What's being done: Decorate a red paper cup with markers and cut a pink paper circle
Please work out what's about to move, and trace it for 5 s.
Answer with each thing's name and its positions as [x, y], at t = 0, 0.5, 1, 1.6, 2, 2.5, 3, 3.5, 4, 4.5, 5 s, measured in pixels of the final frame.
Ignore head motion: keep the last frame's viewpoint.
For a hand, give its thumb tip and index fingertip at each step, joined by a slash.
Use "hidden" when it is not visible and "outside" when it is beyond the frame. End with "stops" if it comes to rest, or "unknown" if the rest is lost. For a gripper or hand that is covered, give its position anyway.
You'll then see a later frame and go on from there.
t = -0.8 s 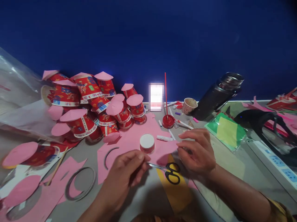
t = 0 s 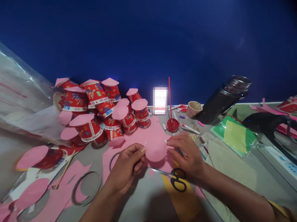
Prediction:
left hand: [148, 147]/[143, 155] [146, 142]/[140, 154] [146, 143]/[140, 155] [150, 148]/[142, 156] [150, 147]/[143, 155] [149, 147]/[142, 155] [147, 144]/[141, 152] [150, 139]/[142, 146] [150, 139]/[142, 147] [146, 142]/[141, 140] [148, 146]/[149, 136]
right hand: [171, 148]/[167, 147] [164, 144]/[159, 138] [153, 150]/[152, 137] [152, 151]/[152, 137] [152, 151]/[151, 138] [152, 151]/[150, 138] [151, 151]/[150, 138] [151, 151]/[150, 138] [151, 152]/[150, 138] [151, 152]/[149, 138] [164, 141]/[162, 135]

